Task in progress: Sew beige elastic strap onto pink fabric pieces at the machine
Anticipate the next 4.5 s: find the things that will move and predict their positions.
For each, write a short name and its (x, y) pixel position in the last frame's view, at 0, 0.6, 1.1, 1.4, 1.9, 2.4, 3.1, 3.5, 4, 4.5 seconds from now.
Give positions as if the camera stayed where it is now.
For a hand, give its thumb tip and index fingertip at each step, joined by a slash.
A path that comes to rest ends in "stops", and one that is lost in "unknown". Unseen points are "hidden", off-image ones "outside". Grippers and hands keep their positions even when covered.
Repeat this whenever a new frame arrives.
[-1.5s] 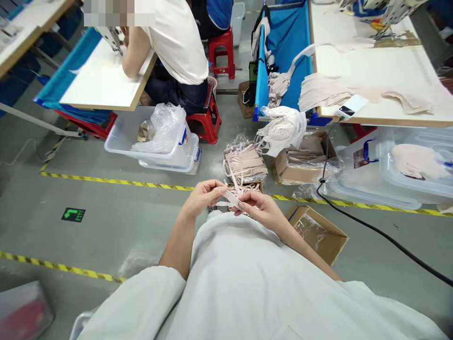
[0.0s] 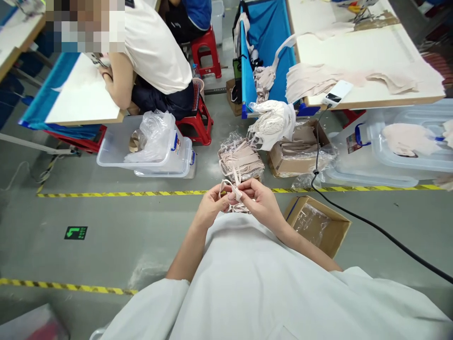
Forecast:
beige elastic strap: (232, 190) (225, 185) (227, 180) (227, 181) (225, 180) (223, 179) (222, 180) (223, 177) (218, 194) (237, 194)
left hand: (246, 192)/(244, 192) (235, 177)/(229, 181) (243, 182)/(238, 187) (240, 179)/(235, 183) (243, 182)/(239, 181) (241, 180)/(238, 182) (228, 173)/(224, 174) (250, 184)/(248, 182) (210, 170)/(210, 168) (245, 189)/(243, 212)
right hand: (244, 189)/(248, 190) (247, 196)/(244, 195) (248, 191)/(246, 193) (249, 191)/(247, 191) (249, 190)/(247, 187) (250, 192)/(247, 187) (251, 189)/(247, 190) (246, 187)/(248, 186) (262, 217)/(258, 228) (249, 202)/(242, 197)

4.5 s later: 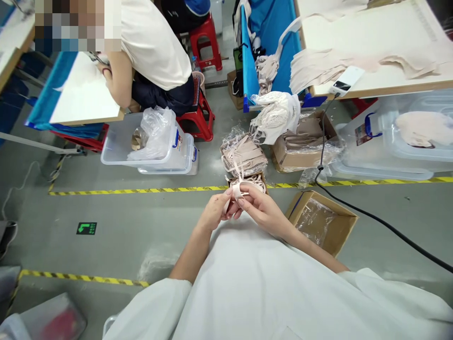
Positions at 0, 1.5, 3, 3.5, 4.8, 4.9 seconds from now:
beige elastic strap: (237, 191) (229, 185) (229, 188) (233, 187) (249, 181) (248, 181)
left hand: (246, 186)/(244, 209) (250, 188)/(243, 175) (249, 196)/(247, 193) (253, 197)/(249, 194) (257, 197)/(252, 194) (257, 197)/(254, 194)
right hand: (249, 199)/(243, 194) (249, 198)/(250, 202) (261, 183)/(254, 183) (267, 181)/(259, 180) (273, 176)/(265, 165) (272, 177)/(265, 165)

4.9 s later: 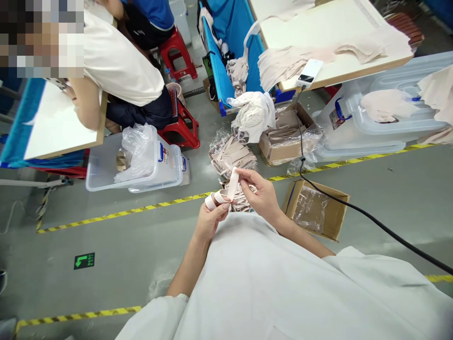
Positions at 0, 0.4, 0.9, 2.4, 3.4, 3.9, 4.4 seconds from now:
beige elastic strap: (231, 188) (221, 195) (220, 203) (216, 201) (218, 199) (215, 207) (210, 192)
left hand: (241, 202)/(239, 199) (234, 195)/(237, 192) (226, 190)/(228, 187) (218, 188)/(220, 189) (217, 192)/(219, 191) (194, 193)/(206, 192) (226, 183)/(239, 198)
right hand: (252, 180)/(244, 169) (250, 189)/(247, 192) (242, 214)/(244, 218) (239, 208)/(237, 208) (242, 202)/(239, 202) (259, 167)/(257, 159) unknown

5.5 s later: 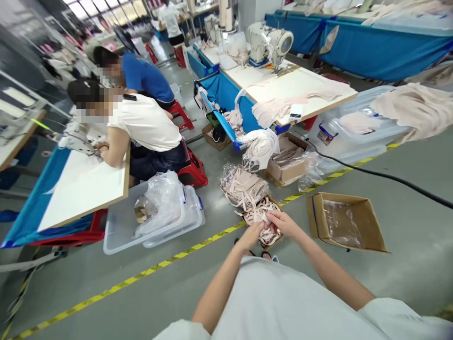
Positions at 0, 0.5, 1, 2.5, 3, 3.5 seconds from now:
beige elastic strap: (263, 223) (260, 222) (246, 197) (262, 149) (239, 151) (237, 107)
left hand: (278, 219)/(279, 228) (267, 227)/(268, 235) (252, 207)/(255, 213) (227, 145)/(229, 154) (225, 131)/(226, 139) (224, 130)/(224, 138)
right hand: (274, 213)/(278, 222) (269, 208)/(270, 212) (255, 175)/(257, 176) unknown

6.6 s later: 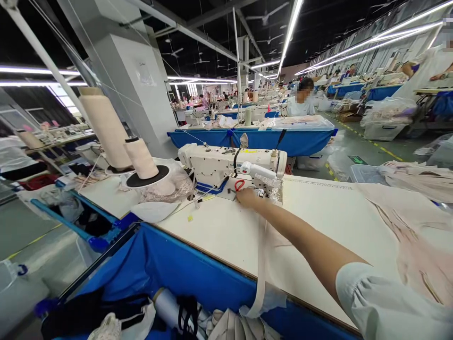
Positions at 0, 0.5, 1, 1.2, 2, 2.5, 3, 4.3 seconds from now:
red and yellow scissors: (238, 188) (228, 232) hidden hidden hidden hidden hidden outside
right hand: (250, 202)/(250, 196) (254, 248)/(249, 241) unknown

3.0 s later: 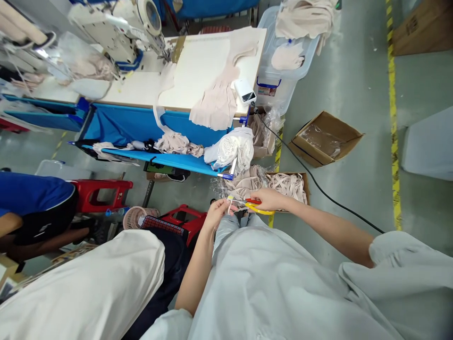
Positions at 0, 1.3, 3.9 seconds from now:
beige elastic strap: (231, 203) (232, 225) hidden
red and yellow scissors: (251, 204) (212, 123) hidden
left hand: (243, 198)/(244, 203) (239, 214)/(245, 220) unknown
right hand: (259, 209)/(268, 204) (220, 120)/(225, 121) (259, 203)/(260, 200)

